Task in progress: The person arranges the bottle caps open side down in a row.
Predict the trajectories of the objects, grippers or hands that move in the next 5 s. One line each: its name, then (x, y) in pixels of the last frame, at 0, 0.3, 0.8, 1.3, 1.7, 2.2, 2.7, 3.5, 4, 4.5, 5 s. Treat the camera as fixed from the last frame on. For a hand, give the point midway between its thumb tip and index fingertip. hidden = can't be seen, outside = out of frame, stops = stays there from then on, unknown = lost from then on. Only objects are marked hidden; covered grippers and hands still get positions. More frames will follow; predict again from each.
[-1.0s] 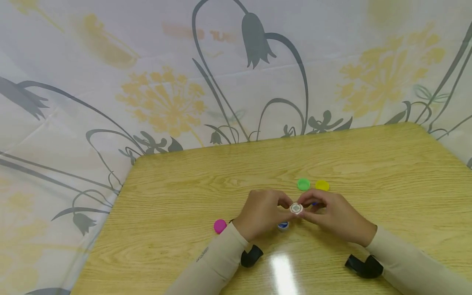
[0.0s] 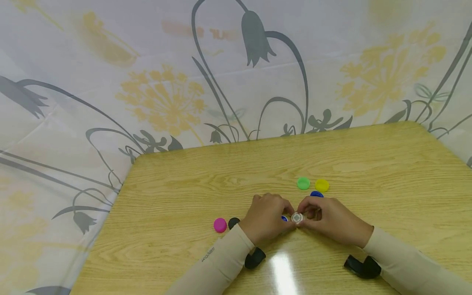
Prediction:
solid blue bottle cap: (316, 195) (316, 195) (316, 195) (316, 195) (316, 195) (316, 195) (319, 198) (316, 198) (316, 198) (315, 194) (315, 184)
left hand: (297, 220) (297, 220) (297, 220) (296, 218) (298, 201) (307, 191) (316, 193) (313, 200) (314, 201) (315, 192) (313, 180)
right hand: (299, 219) (299, 220) (301, 220) (300, 217) (306, 206) (316, 193) (318, 196) (316, 199) (315, 199) (316, 195) (315, 186)

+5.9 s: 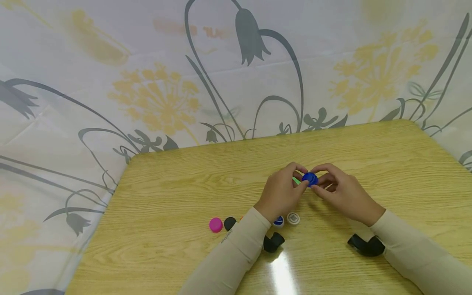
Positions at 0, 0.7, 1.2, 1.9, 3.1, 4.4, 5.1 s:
solid blue bottle cap: (310, 179) (312, 179) (311, 180) (307, 193) (307, 212) stops
left hand: (309, 177) (311, 181) (309, 181) (306, 196) (306, 213) (299, 184) (297, 179)
right hand: (312, 180) (315, 179) (314, 181) (309, 194) (310, 213) (309, 180) (302, 180)

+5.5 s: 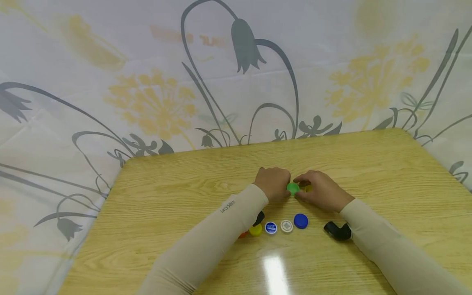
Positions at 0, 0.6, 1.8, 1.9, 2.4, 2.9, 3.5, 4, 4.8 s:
green bottle cap: (294, 188) (294, 188) (293, 170) (293, 169) (295, 172) (294, 172) (307, 189) (313, 206) (315, 220)
left hand: (289, 190) (290, 188) (292, 169) (292, 169) (295, 171) (294, 172) (305, 191) (312, 206) (314, 222)
right hand: (296, 188) (296, 188) (294, 171) (294, 170) (298, 168) (296, 171) (308, 189) (315, 205) (316, 219)

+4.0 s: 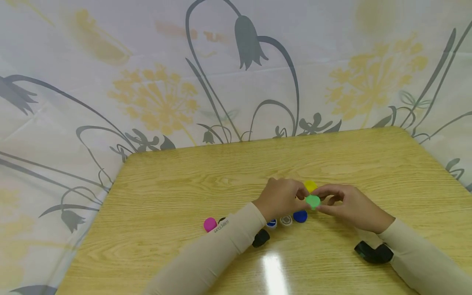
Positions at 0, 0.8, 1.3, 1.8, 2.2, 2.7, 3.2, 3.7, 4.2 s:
green bottle cap: (313, 202) (315, 214) stops
left hand: (311, 201) (313, 216) (313, 216) (311, 208) (306, 188) (308, 183) (308, 184) (308, 186) (311, 181)
right hand: (314, 200) (316, 213) (316, 215) (317, 209) (320, 190) (315, 187) (314, 187) (313, 188) (316, 182)

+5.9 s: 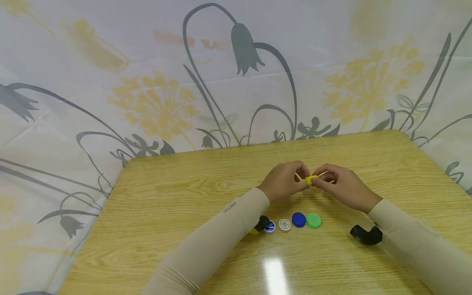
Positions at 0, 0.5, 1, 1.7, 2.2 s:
yellow bottle cap: (311, 179) (313, 178) (313, 179) (326, 201) (328, 212)
left hand: (310, 182) (312, 179) (313, 180) (326, 202) (328, 213)
right hand: (313, 178) (314, 177) (315, 179) (327, 201) (331, 211)

